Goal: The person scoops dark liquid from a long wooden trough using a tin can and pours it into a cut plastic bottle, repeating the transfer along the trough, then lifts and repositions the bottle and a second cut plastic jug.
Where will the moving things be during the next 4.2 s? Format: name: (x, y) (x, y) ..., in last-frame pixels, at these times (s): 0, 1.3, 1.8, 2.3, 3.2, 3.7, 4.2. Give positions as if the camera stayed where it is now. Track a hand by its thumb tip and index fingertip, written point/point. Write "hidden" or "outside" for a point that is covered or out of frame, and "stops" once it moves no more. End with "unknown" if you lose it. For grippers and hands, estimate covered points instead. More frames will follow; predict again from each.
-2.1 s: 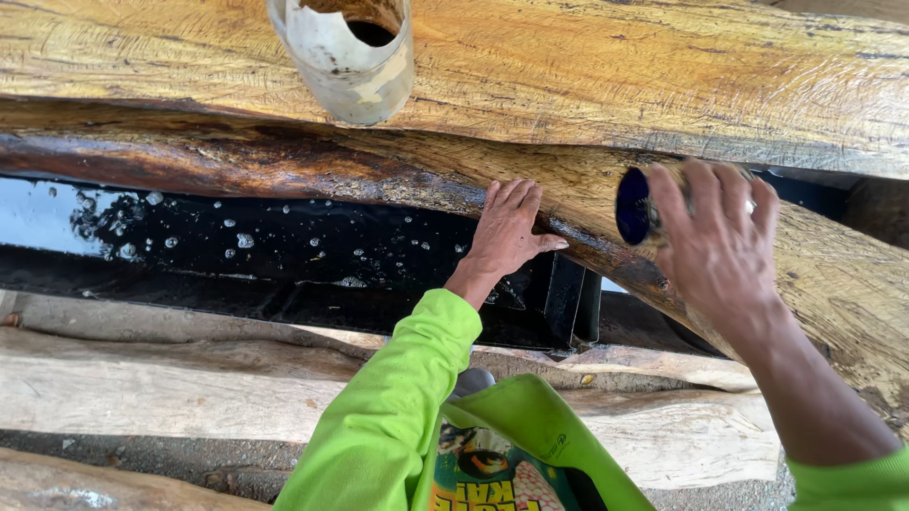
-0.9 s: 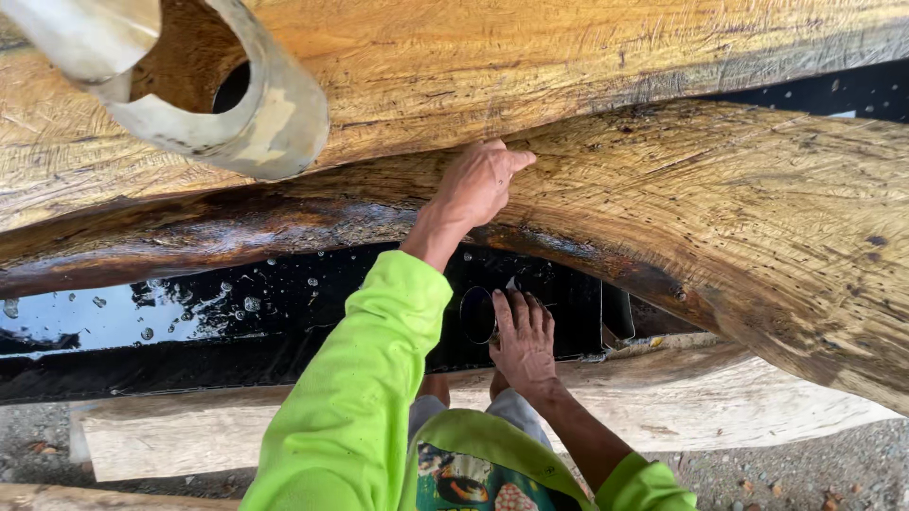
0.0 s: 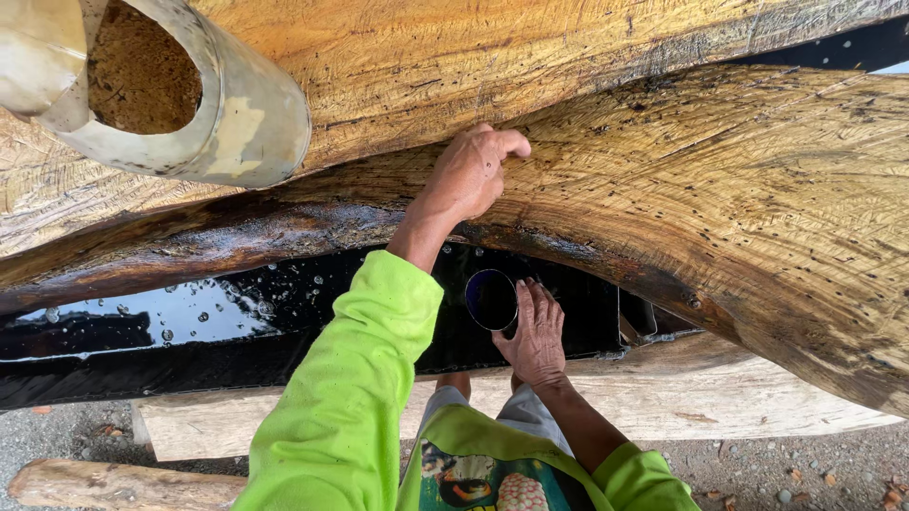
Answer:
open metal tin can: (500, 302) (502, 302) (500, 301) (505, 299) (523, 277) (537, 269) (509, 294)
left hand: (487, 169)/(522, 157) (498, 169)/(517, 154) (492, 172)/(522, 172) (514, 162)/(528, 156) (480, 182)/(472, 161) (492, 186)/(488, 165) (495, 180)/(494, 162)
right hand: (496, 332)/(522, 282) (497, 333)/(524, 282) (496, 330)/(524, 281) (499, 328)/(528, 279) (517, 309)/(544, 256) (526, 280)/(522, 239) (506, 324)/(531, 265)

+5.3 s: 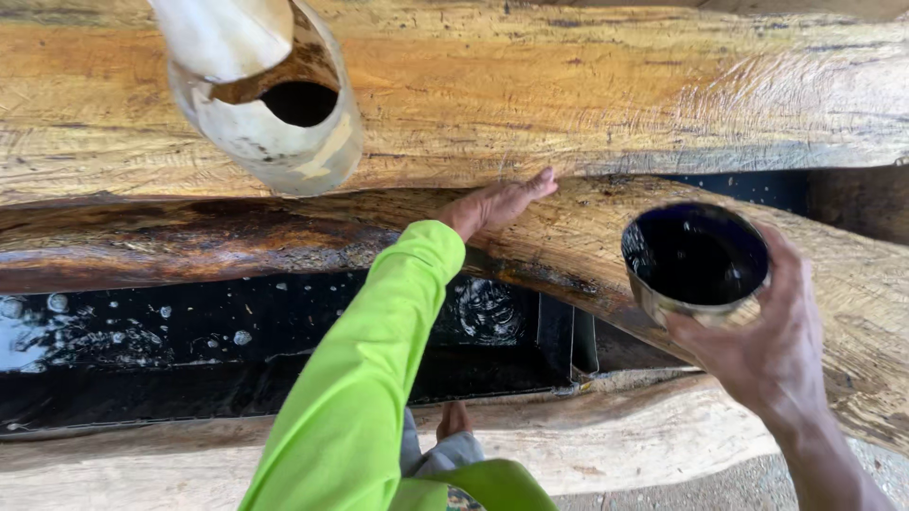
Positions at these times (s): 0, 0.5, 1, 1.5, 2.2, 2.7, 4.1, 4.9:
open metal tin can: (696, 270) (655, 230) (643, 226) (626, 224) (616, 220) (614, 219) (472, 319) (462, 360)
left hand: (545, 175)/(558, 177) (544, 169)/(554, 184) (546, 169)/(555, 192) (544, 169)/(550, 188) (538, 167)/(543, 192) (542, 172)/(548, 193) (536, 180)/(543, 200) (535, 179)/(542, 200)
right hand: (670, 322)/(768, 226) (635, 285)/(699, 188) (633, 281)/(678, 184) (623, 280)/(656, 180) (609, 278)/(634, 178) (606, 279)/(626, 177) (459, 339)/(447, 294) (462, 408)/(491, 327)

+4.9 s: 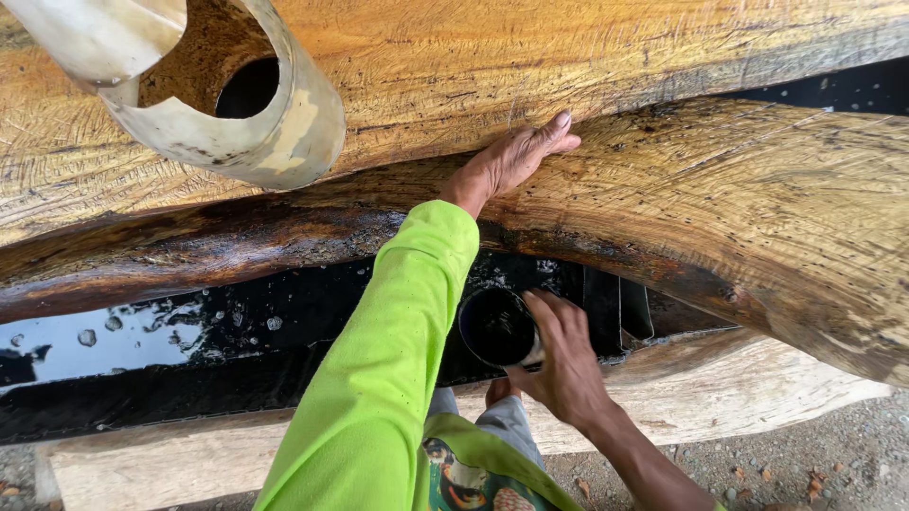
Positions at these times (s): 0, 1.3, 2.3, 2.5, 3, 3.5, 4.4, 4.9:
open metal tin can: (504, 329) (656, 155) (643, 160) (642, 161) (639, 162) (638, 161) (660, 155) (679, 140)
left hand: (563, 122)/(578, 144) (569, 115)/(584, 128) (572, 123)/(584, 144) (570, 119)/(581, 141) (573, 114)/(583, 137) (574, 110)/(584, 135) (575, 117)/(587, 126) (575, 113)/(585, 126)
right hand: (510, 377)/(531, 292) (651, 225)/(697, 99) (647, 228)/(674, 104) (647, 226)/(668, 105) (643, 222)/(656, 107) (641, 227)/(651, 108) (671, 214)/(646, 108) (673, 170)/(615, 114)

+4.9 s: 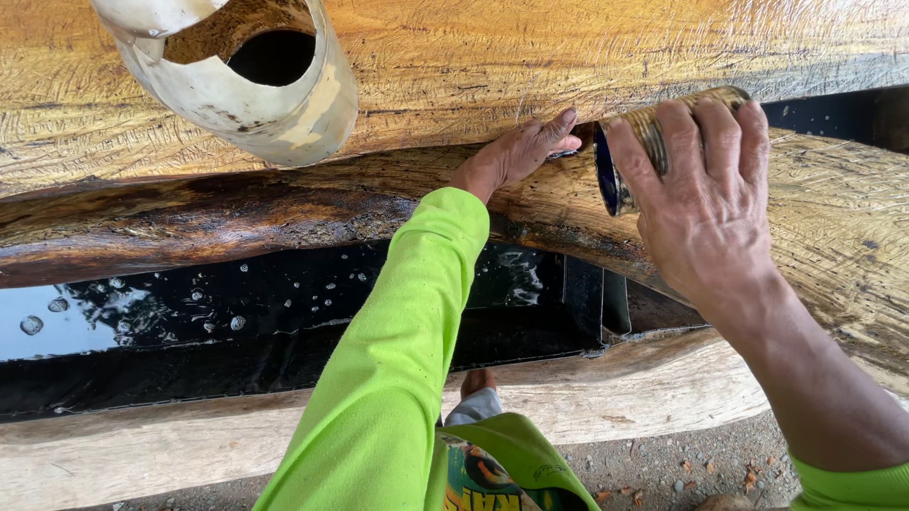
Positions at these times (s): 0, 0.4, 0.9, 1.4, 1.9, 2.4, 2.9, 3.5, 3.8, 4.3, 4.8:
open metal tin can: (668, 149) (581, 309) (496, 285) (467, 293) (501, 325) (658, 320) (855, 278) (783, 216) (773, 207) (763, 198) (755, 196)
left hand: (568, 116)/(572, 131) (570, 116)/(575, 124) (560, 121)/(573, 146) (553, 125)/(566, 152) (562, 119)/(571, 148) (577, 119)/(583, 141) (670, 144)/(682, 177) (660, 135)/(667, 177) (660, 136)/(663, 174) stops
right hand: (659, 177)/(613, 119) (596, 367)/(538, 302) (489, 308)/(469, 267) (454, 318)/(447, 273) (497, 365)/(531, 289) (627, 372)/(731, 290) (805, 339)/outside (764, 282)/(862, 162) (758, 274)/(842, 153) (747, 270)/(826, 144) (742, 265)/(813, 143)

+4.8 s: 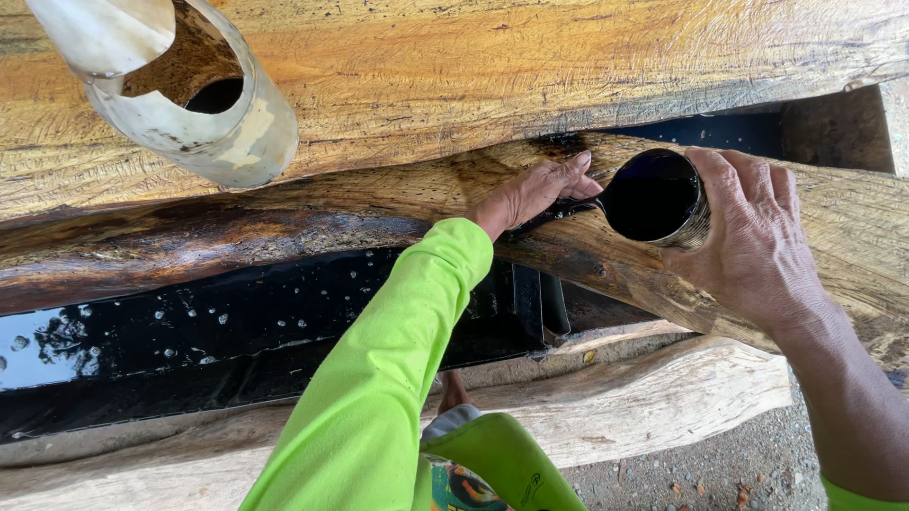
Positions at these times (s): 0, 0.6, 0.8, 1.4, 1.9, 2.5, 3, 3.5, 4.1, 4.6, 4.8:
open metal tin can: (662, 200) (659, 199) (660, 199) (723, 205) (732, 211) (779, 233) (829, 256) (845, 270) (801, 265) (782, 476) outside
left hand: (584, 157)/(596, 193) (583, 154)/(597, 189) (587, 151)/(601, 191) (650, 158)/(655, 191) (661, 151)/(665, 187) (712, 179)/(693, 208) (766, 187)/(730, 225) (766, 197)/(755, 219) (571, 163)/(557, 152) (453, 229)/(465, 162) (419, 186)/(440, 123)
right hand: (663, 262)/(698, 152) (661, 262)/(690, 149) (666, 266)/(696, 150) (721, 274)/(757, 153) (734, 283)/(768, 159) (790, 303)/(819, 178) (822, 324)/(866, 198) (851, 328)/(856, 216) (775, 309)/(865, 234) (693, 471)/outside outside

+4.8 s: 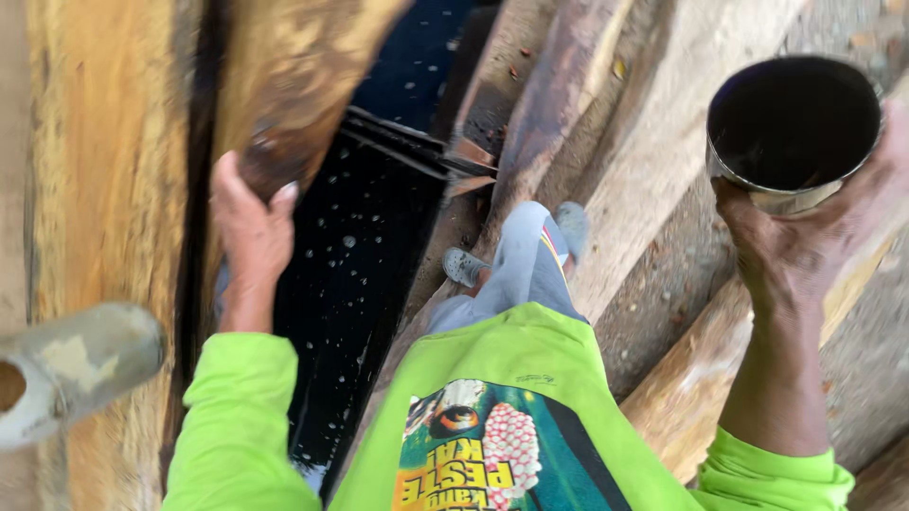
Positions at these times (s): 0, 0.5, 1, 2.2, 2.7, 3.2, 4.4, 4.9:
open metal tin can: (793, 138) (807, 272) (890, 157) outside outside outside outside outside
left hand: (290, 192)/(224, 152) (204, 225)/(117, 194) (257, 211)/(148, 194) (374, 221)/(293, 247) (390, 318)/(321, 328) (437, 355)/(408, 379) (393, 213)/(370, 270) outside
right hand: (729, 194)/(873, 133) (762, 288)/(854, 271) (845, 199)/outside outside outside outside outside outside

